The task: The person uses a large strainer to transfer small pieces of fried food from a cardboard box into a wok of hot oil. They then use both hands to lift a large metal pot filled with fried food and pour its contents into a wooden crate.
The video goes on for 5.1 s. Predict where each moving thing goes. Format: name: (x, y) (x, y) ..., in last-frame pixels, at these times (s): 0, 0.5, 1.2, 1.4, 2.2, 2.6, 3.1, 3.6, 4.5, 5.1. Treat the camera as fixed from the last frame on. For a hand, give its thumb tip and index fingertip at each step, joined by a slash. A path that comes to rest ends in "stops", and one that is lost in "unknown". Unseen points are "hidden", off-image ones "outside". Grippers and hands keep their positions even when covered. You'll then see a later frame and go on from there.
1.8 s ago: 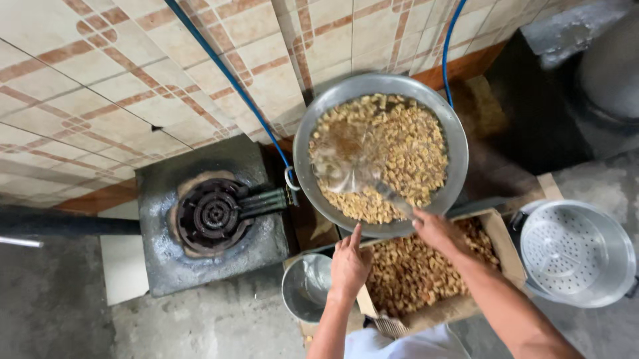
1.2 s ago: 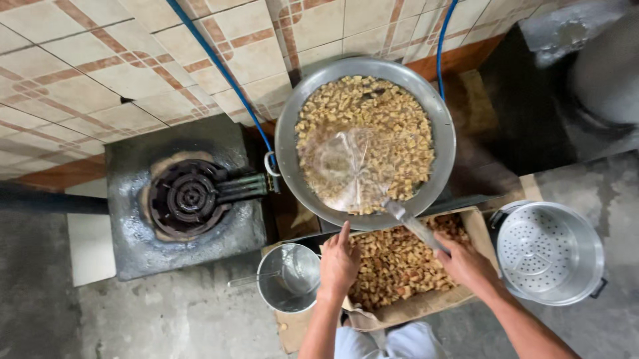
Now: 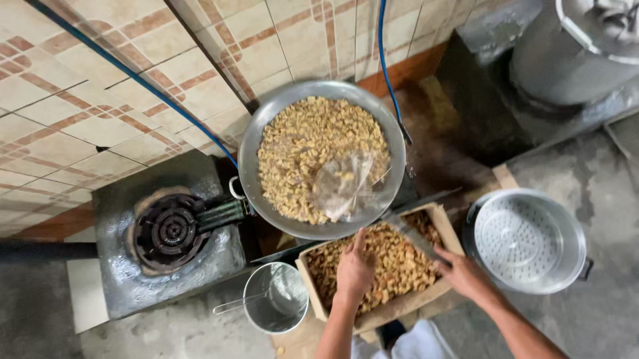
long-handled wire mesh strainer: (355, 187) (360, 166) (356, 154) (341, 136) (299, 157) (299, 174) (317, 193) (332, 195) (366, 166) (338, 157)
left hand: (373, 255)/(358, 226) (377, 256)/(375, 229) (348, 230)/(350, 202) (334, 220)/(332, 195) (300, 244)/(291, 218) (303, 249)/(293, 222) (328, 253)/(313, 225) (349, 260)/(334, 234) (360, 249)/(349, 225) (319, 244)/(315, 217)
right hand: (435, 261)/(435, 244) (406, 262)/(412, 249) (375, 238)/(380, 228) (367, 224)/(372, 215) (349, 224)/(353, 211) (363, 240)/(366, 225) (393, 253)/(390, 236) (415, 248)/(412, 232) (412, 252)/(416, 238) (380, 236)/(384, 224)

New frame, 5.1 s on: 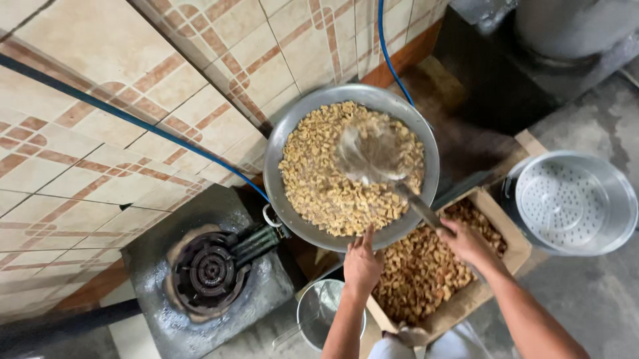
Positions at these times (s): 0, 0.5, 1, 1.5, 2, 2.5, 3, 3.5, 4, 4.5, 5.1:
long-handled wire mesh strainer: (372, 157) (346, 145) (323, 176) (329, 193) (353, 199) (379, 193) (399, 187) (391, 149) (360, 134) (331, 154) (336, 191)
left hand: (379, 252)/(368, 224) (359, 244)/(348, 216) (343, 257)/(330, 232) (366, 269)/(346, 243) (392, 268)/(370, 243) (421, 258)/(395, 235) (432, 255)/(411, 229) (403, 251)/(389, 222) (378, 248)/(364, 218) (348, 245)/(333, 217) (363, 269)/(343, 243)
right hand: (437, 230)/(437, 216) (403, 217)/(405, 205) (398, 237)/(398, 223) (409, 245)/(407, 229) (440, 237)/(436, 222) (477, 230)/(467, 214) (499, 253)/(494, 233) (460, 232)/(457, 217) (410, 206)/(415, 194) (395, 216)/(396, 203) (425, 241)/(421, 224)

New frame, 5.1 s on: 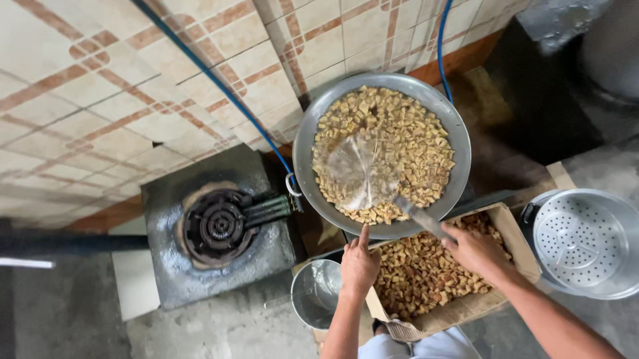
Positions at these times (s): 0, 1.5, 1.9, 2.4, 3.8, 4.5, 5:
long-handled wire mesh strainer: (364, 176) (418, 183) (420, 157) (399, 141) (365, 181) (379, 182) (409, 181)
left hand: (377, 254)/(363, 226) (443, 256)/(427, 228) (427, 256)/(415, 225) (391, 245)/(385, 213) (374, 252)/(346, 220) (411, 259)/(374, 231) (429, 252)/(394, 224)
right hand: (443, 241)/(441, 225) (496, 263)/(496, 248) (469, 240)/(473, 227) (442, 219)/(448, 208) (453, 251)/(452, 231) (464, 227)/(460, 210) (511, 239)/(505, 222)

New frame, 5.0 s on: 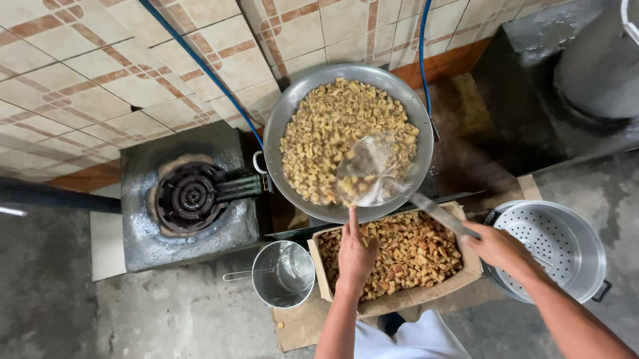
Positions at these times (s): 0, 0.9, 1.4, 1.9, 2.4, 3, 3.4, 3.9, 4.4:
long-handled wire mesh strainer: (377, 174) (375, 133) (342, 129) (329, 151) (326, 163) (359, 175) (379, 172) (386, 140) (362, 115)
left hand: (376, 239)/(346, 208) (355, 227)/(338, 190) (336, 223)/(321, 186) (332, 232)/(316, 195) (338, 236)/(321, 202) (365, 246)/(342, 212) (380, 245)/(355, 209) (369, 238)/(348, 201) (341, 227)/(327, 190)
right hand: (463, 239)/(461, 223) (412, 215)/(419, 207) (378, 208)/(384, 199) (380, 222)/(386, 210) (391, 228)/(394, 213) (450, 241)/(448, 225) (466, 243)/(466, 227) (436, 225)/(441, 213) (393, 192)/(398, 186)

